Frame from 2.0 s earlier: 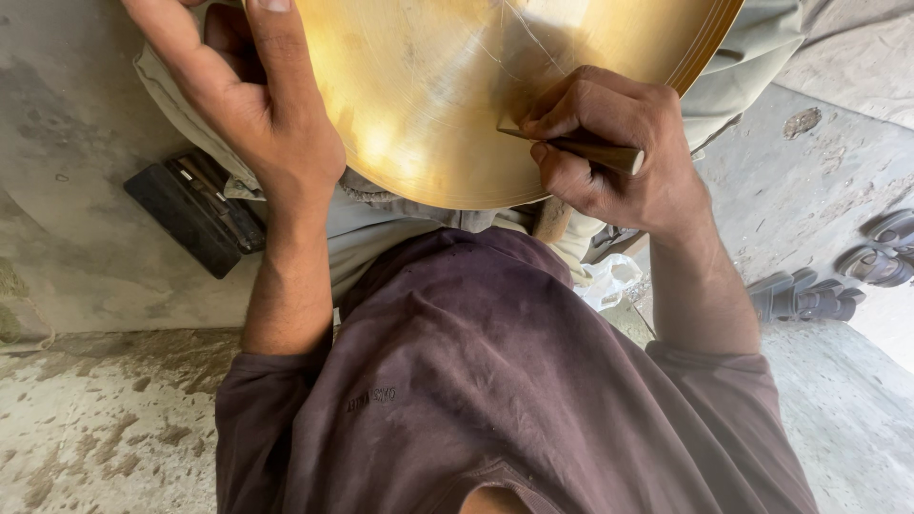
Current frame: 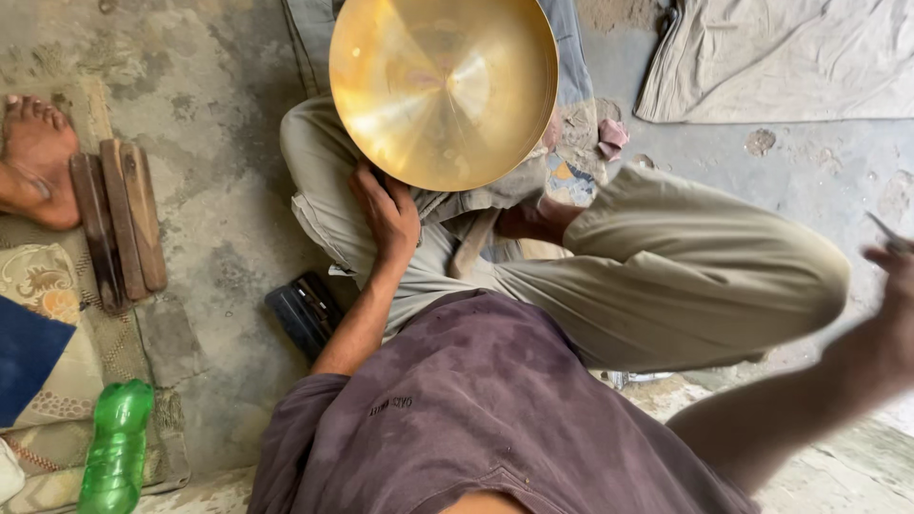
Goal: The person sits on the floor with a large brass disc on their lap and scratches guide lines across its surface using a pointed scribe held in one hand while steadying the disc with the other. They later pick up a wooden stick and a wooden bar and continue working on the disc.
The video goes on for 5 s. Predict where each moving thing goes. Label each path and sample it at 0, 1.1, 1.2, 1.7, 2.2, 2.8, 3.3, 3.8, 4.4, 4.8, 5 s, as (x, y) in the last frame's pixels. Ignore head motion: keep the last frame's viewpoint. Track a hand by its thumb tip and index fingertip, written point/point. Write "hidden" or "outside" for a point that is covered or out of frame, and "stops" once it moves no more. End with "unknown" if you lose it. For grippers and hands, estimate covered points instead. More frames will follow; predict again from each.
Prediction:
pointed metal scribe: hidden (877, 255) (897, 252) (803, 201) (716, 128) (522, 116) (516, 114) (515, 116) (517, 127) (512, 131) (513, 133)
thick wooden stick: (474, 243) (421, 288) (410, 296) (425, 293) stops
left hand: (393, 162)/(369, 140) (410, 325)/(403, 277) (389, 325)/(381, 284) (394, 200)/(377, 170) (390, 165)/(332, 139) (374, 120)/(330, 105) stops

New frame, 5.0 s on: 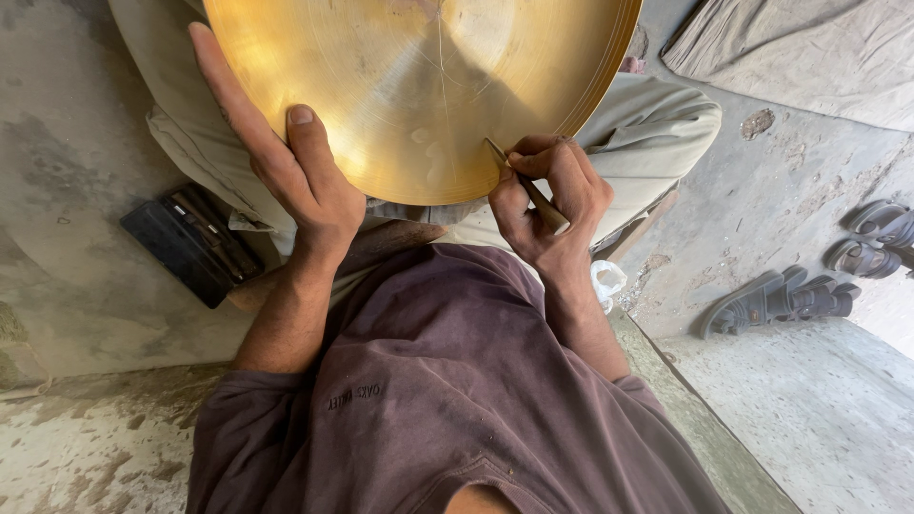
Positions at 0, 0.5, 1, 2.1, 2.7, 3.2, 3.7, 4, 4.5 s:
large round brass disc: (428, 37) (428, 38) (429, 47) (432, 46) (430, 52) (432, 59) stops
pointed metal scribe: (527, 186) (519, 195) (518, 205) (570, 125) (435, 102) (449, 111) (463, 123) (471, 125) (485, 133)
left hand: (296, 111)/(205, 56) (294, 110)/(205, 56) (296, 113)/(208, 62) (289, 117)/(218, 61) (293, 117)/(220, 66) (290, 115)/(220, 65) (290, 112)/(215, 63) stops
right hand: (515, 171)/(522, 171) (507, 186)/(512, 178) (503, 195)/(507, 189) (546, 116)/(543, 106) (422, 108)/(411, 105) (440, 124)/(425, 115) (451, 141)/(442, 135) (461, 146)/(451, 139) (468, 161)/(467, 150)

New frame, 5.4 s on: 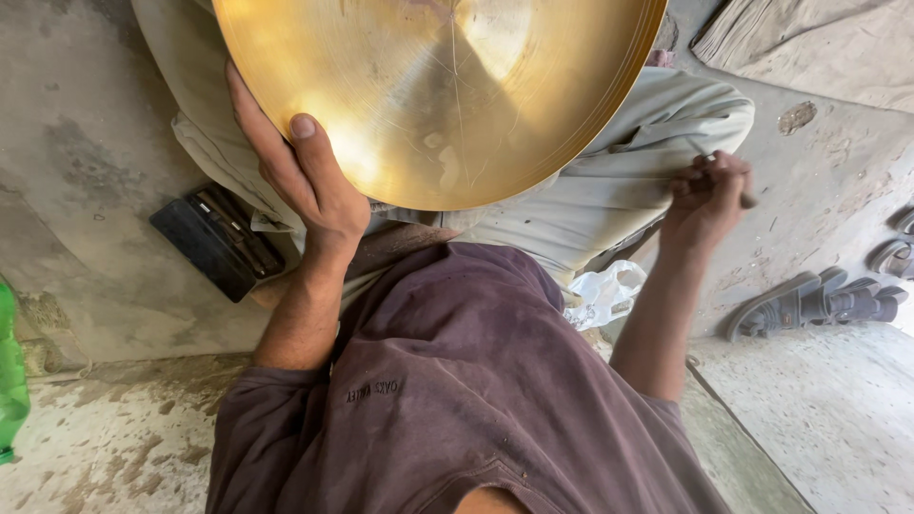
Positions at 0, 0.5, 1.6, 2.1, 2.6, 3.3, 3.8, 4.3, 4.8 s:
large round brass disc: (443, 36) (448, 42) (454, 38) (456, 39) (460, 45) (458, 41) (461, 37) (459, 37) (453, 31)
pointed metal scribe: (724, 184) (717, 176) (713, 179) (713, 179) (713, 178) (714, 179) (730, 178) (678, 215) (542, 114)
left hand: (300, 122)/(241, 66) (304, 127)/(239, 64) (304, 132)/(235, 66) (276, 141)/(242, 68) (382, 185)/(342, 160) (272, 38)/outside (348, 167)/(253, 119) (339, 118)/(258, 54) (339, 127)/(260, 75)
right hand: (732, 149)/(724, 152) (738, 149)/(723, 154) (731, 160)/(719, 161) (732, 159)/(719, 160) (731, 156)/(720, 158) (732, 159)/(722, 160) (734, 168)/(726, 163) (662, 191)/(668, 191) (535, 106)/(545, 99)

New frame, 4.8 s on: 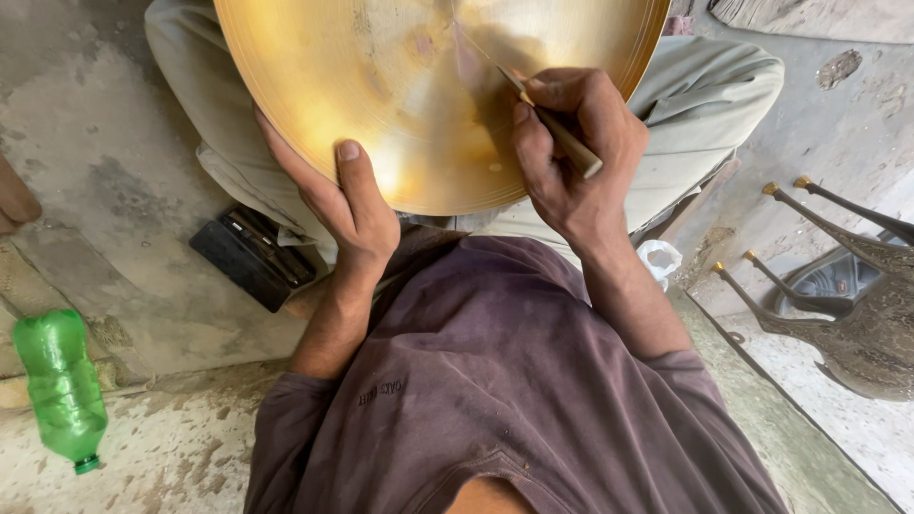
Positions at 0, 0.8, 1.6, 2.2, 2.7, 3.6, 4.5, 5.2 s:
pointed metal scribe: (543, 114) (523, 125) (523, 133) (526, 157) (539, 116) (539, 134) (520, 175) (496, 86)
right hand: (534, 107)/(544, 100) (492, 118)/(500, 101) (502, 119)/(504, 116) (505, 141)/(504, 140) (518, 97)/(530, 92) (521, 115)/(526, 108) (498, 158)/(504, 154) (466, 78)/(471, 69)

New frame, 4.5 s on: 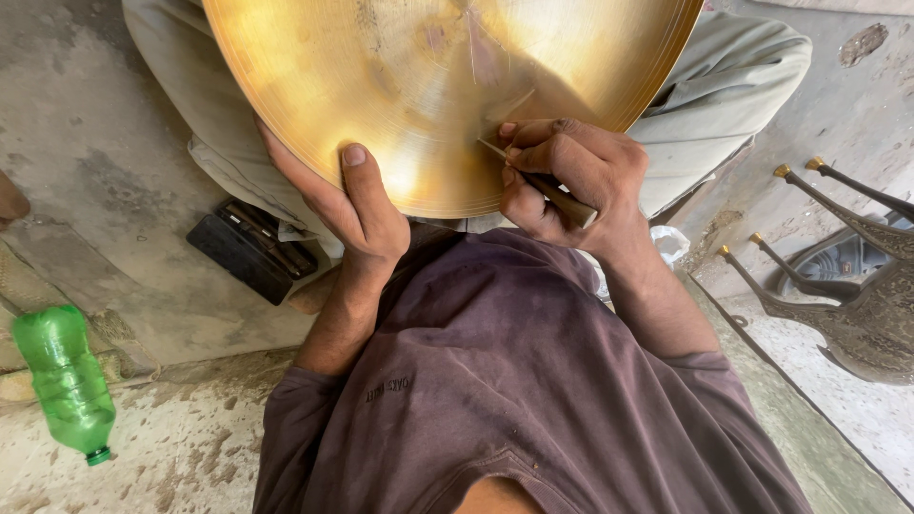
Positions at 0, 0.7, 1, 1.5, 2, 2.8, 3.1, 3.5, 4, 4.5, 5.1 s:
large round brass disc: (458, 37) (464, 43) (461, 40) (460, 42) (461, 44) (477, 63) stops
pointed metal scribe: (540, 181) (519, 91) (514, 89) (523, 102) (533, 122) (674, 174) (567, 116) (562, 110) (560, 134) (555, 158) (552, 178)
left hand: (351, 154)/(268, 111) (351, 153)/(273, 110) (350, 152)/(272, 110) (350, 151)/(272, 112) (347, 152)/(270, 107) (277, 83)/(201, 27) (293, 105)/(243, 39) stops
right hand: (516, 164)/(523, 159) (485, 81)/(491, 71) (487, 88)/(489, 81) (509, 112)/(503, 109) (518, 137)/(517, 129) (652, 157)/(655, 153) (545, 115)/(543, 107) (528, 107)/(534, 99) (544, 137)/(545, 136) (536, 168)/(538, 164) (536, 186)/(533, 180)

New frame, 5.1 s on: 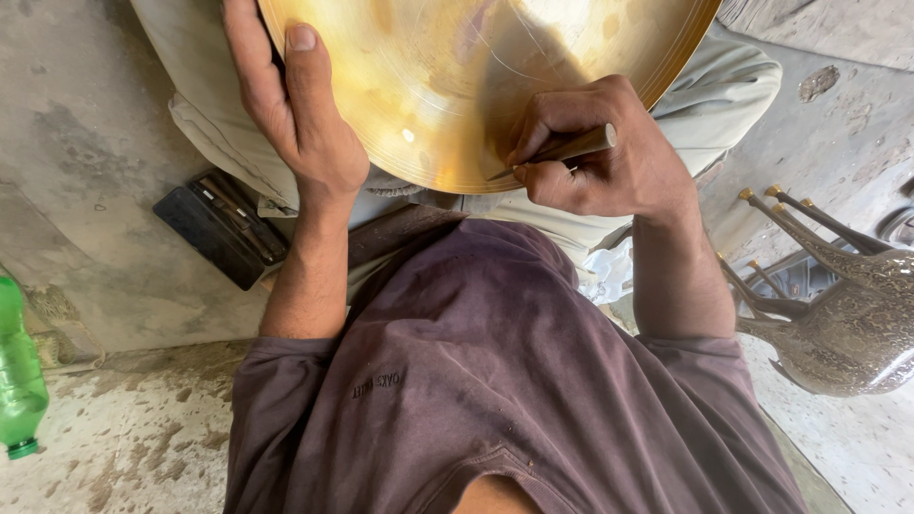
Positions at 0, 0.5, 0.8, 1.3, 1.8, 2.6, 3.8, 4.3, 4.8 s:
pointed metal scribe: (554, 153) (632, 156) (608, 142) (606, 146) (606, 147) (596, 169) (570, 184) (603, 182) (561, 200)
right hand: (538, 159)/(534, 155) (621, 132)/(625, 134) (597, 126)/(611, 134) (590, 124)/(606, 127) (591, 127)/(603, 132) (583, 150)/(590, 156) (556, 171)/(565, 171) (579, 160)/(588, 163) (546, 177)/(561, 182)

